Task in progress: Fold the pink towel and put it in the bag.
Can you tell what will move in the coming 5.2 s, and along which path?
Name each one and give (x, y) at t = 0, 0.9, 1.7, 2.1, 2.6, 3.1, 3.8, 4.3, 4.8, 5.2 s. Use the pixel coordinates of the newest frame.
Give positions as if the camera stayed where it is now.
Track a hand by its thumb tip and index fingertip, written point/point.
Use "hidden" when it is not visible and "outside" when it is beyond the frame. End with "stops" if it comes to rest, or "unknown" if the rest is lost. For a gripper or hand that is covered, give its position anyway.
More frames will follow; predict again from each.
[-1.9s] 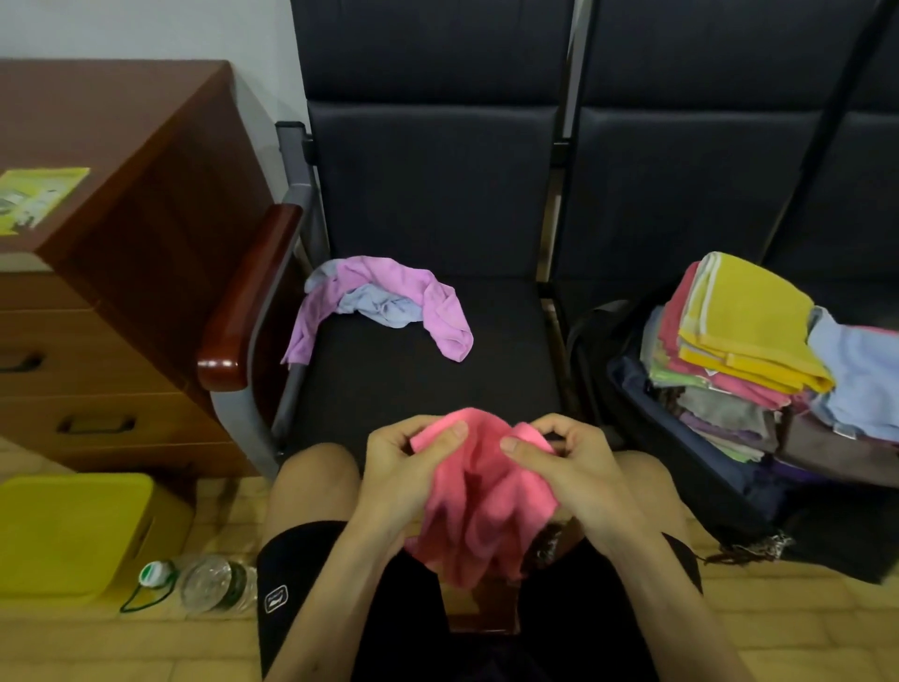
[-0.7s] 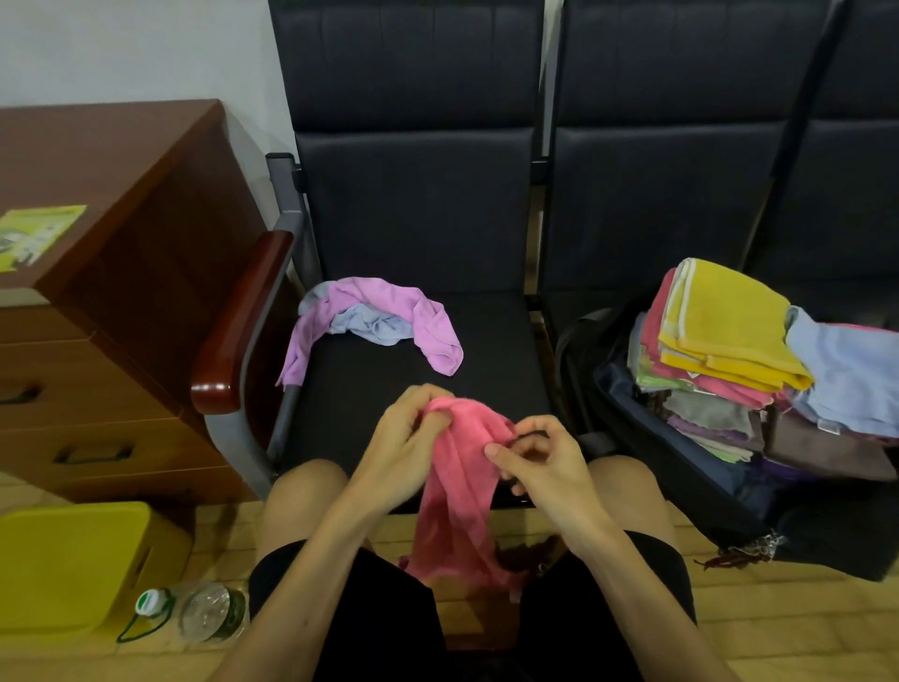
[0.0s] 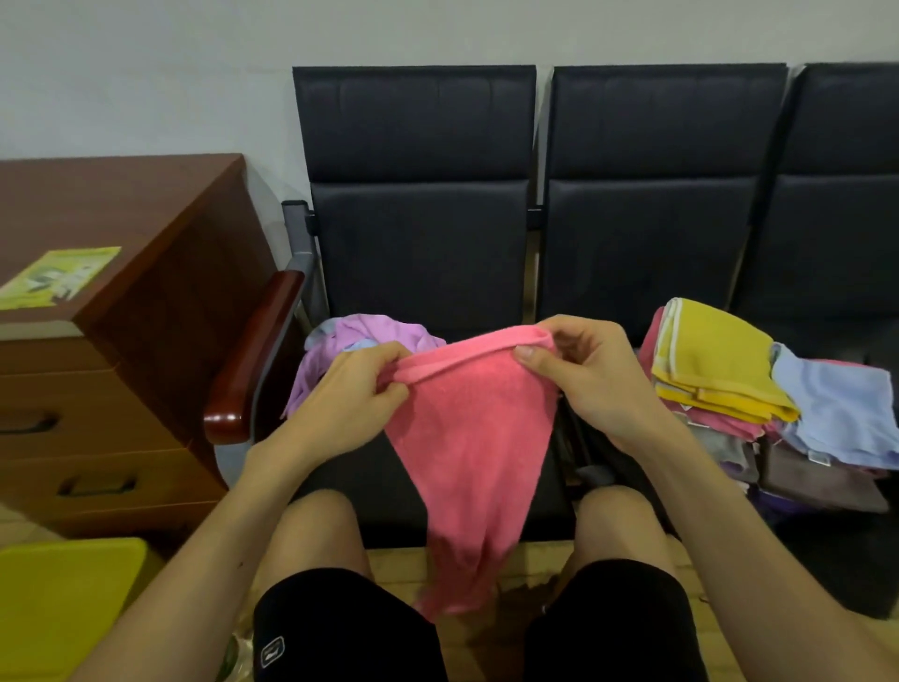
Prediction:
pink towel: (473, 450) (446, 487) (499, 441) (458, 499) (490, 483) (486, 496) (501, 477) (487, 437) (489, 455) (518, 419)
left hand: (396, 382)/(414, 381) (445, 351)/(459, 356) (440, 465)/(497, 482) (459, 404)/(475, 413) (476, 458)/(477, 416) (442, 397)/(442, 370) (425, 379)/(438, 368) (422, 353)/(422, 319) (428, 351)/(428, 346) (443, 312)/(449, 314)
right hand: (517, 350)/(508, 347) (462, 530)/(457, 512) (569, 316)/(529, 318) (537, 393)/(450, 440) (538, 386)/(513, 389) (538, 413)/(553, 375) (554, 339)/(538, 357) (554, 356)/(554, 305) (564, 358)/(572, 352) (621, 322)/(610, 311)

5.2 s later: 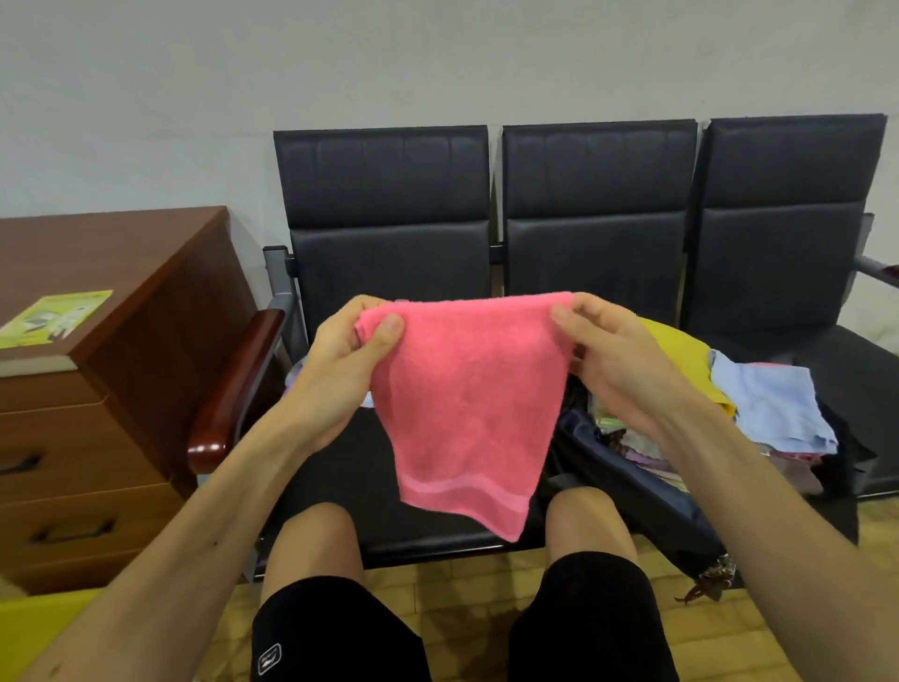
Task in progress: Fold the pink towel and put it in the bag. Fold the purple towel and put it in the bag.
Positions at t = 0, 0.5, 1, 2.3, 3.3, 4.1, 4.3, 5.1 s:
pink towel: (468, 401) (489, 500) (477, 449) (439, 390) (607, 385) (678, 359) (675, 362) (664, 364)
purple towel: (294, 375) (294, 375) (294, 375) (294, 375) (294, 375) (294, 375) (294, 375) (367, 321)
left hand: (401, 316)/(408, 321) (393, 382)/(410, 394) (426, 409)/(448, 405) (397, 361)/(389, 315) (550, 297)/(571, 323) (650, 344)/(636, 330) (651, 344)/(634, 327) (402, 414)/(398, 398)
right hand: (541, 315)/(535, 309) (472, 399)/(451, 409) (499, 369)/(473, 387) (482, 354)/(490, 318) (654, 361)/(644, 346) (707, 346)/(716, 344) (700, 355)/(716, 356) (427, 403)/(434, 395)

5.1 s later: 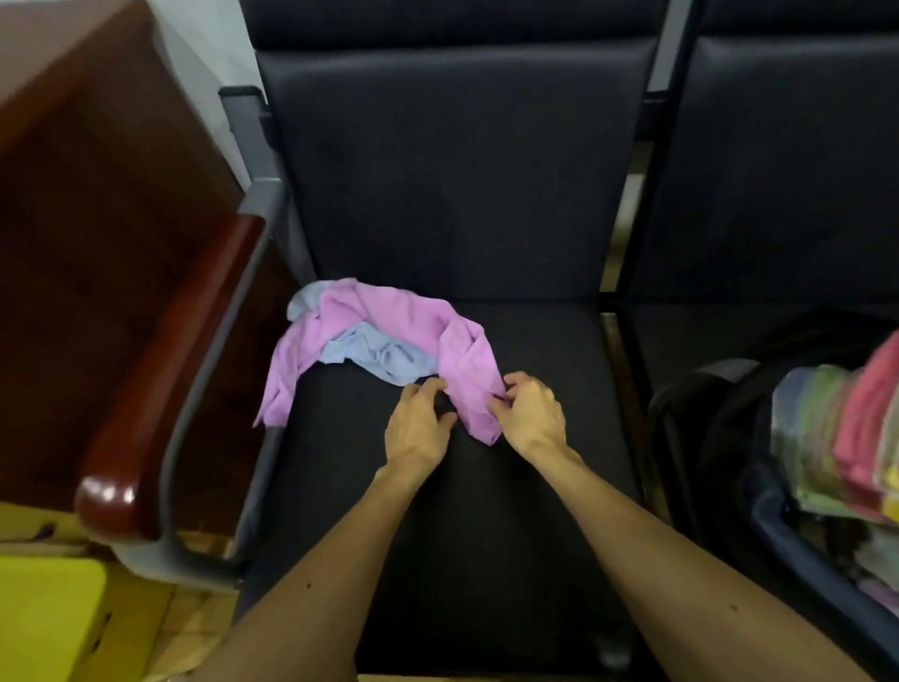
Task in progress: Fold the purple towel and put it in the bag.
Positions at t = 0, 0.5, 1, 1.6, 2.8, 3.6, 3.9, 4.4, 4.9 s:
purple towel: (386, 312) (405, 332) (465, 412) (577, 464) (546, 539) (562, 573) (531, 553) (570, 583) (589, 631)
left hand: (450, 414)/(446, 383) (492, 454)/(479, 470) (556, 380)/(548, 256) unknown
right hand: (491, 400)/(503, 382) (529, 360)/(517, 360) (473, 248)/(499, 296) unknown

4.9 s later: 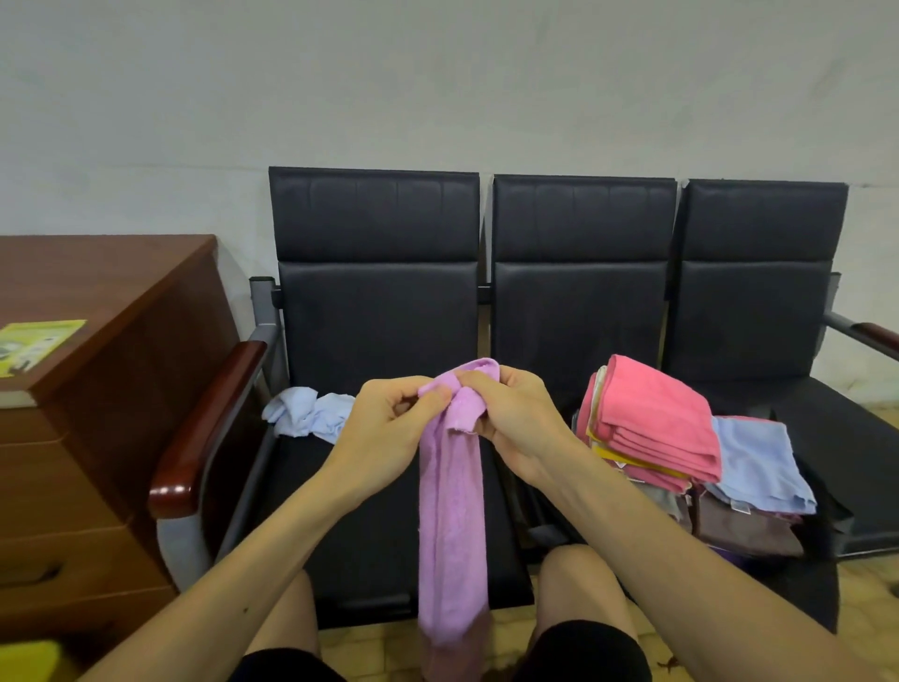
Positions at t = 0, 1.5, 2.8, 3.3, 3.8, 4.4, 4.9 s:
purple towel: (452, 513) (447, 512) (430, 542) (395, 582) (413, 527) (421, 546) (417, 547)
left hand: (447, 385)/(464, 389) (377, 391)/(397, 397) (376, 478)/(437, 520) (407, 486)/(409, 485) (398, 475)/(375, 457) (375, 469)/(375, 448) (374, 480)/(367, 452)
right hand: (461, 375)/(451, 381) (494, 398)/(509, 425) (482, 439)/(464, 438) (431, 515)/(400, 524) (465, 456)/(445, 468) (476, 460)/(478, 435) (489, 451)/(483, 428)

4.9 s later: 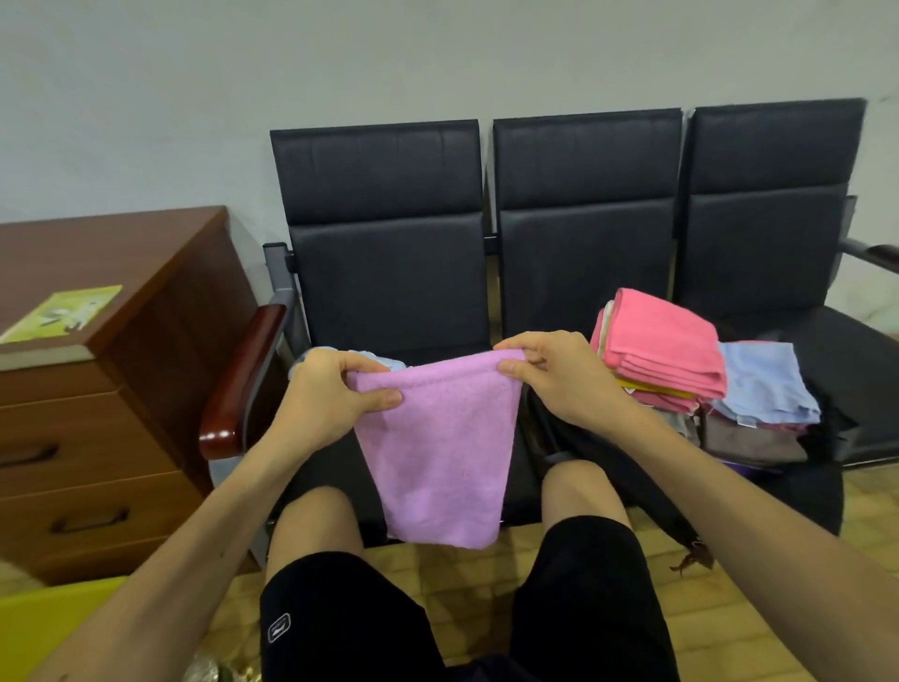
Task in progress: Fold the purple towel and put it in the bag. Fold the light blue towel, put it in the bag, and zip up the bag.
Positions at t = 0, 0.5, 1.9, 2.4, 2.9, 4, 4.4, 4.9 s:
purple towel: (441, 447) (437, 449) (480, 471) (445, 499) (447, 432) (552, 419) (752, 447) (756, 382)
left hand: (399, 394)/(390, 371) (410, 381)/(397, 378) (436, 395)/(469, 420) (416, 422)/(385, 407) (415, 409)/(414, 370) (528, 324)/(549, 351) (733, 411)/(714, 406) (737, 360)/(725, 337)
right hand: (500, 360)/(494, 343) (511, 373)/(506, 378) (502, 379)/(484, 381) (480, 432)/(507, 421) (476, 430)/(490, 376) (607, 404)/(595, 390) (822, 386)/(807, 390) (800, 357)/(802, 353)

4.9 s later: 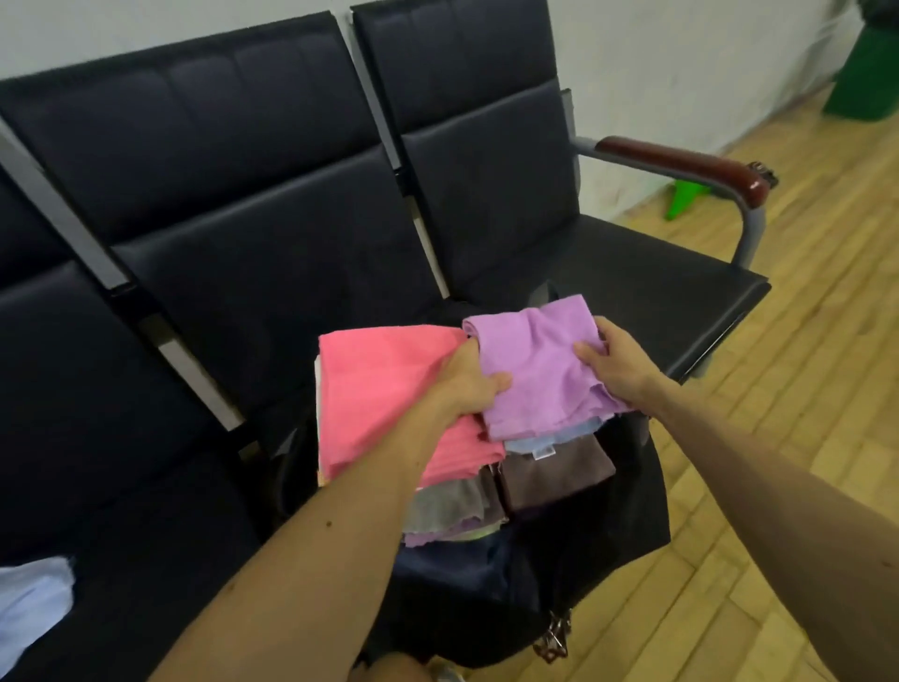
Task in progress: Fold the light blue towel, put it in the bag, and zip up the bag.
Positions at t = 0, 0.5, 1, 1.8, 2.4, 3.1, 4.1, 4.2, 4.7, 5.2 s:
purple towel: (542, 368) (528, 388) hidden hidden (493, 497) stops
light blue towel: (28, 605) (28, 605) (28, 605) (23, 624) outside outside outside outside outside outside
left hand: (507, 377)/(486, 341) (442, 363)/(433, 342) outside outside/(13, 677) outside unknown
right hand: (571, 343)/(572, 330) (540, 355)/(553, 314) outside/(12, 639) outside/(27, 659) outside outside unknown

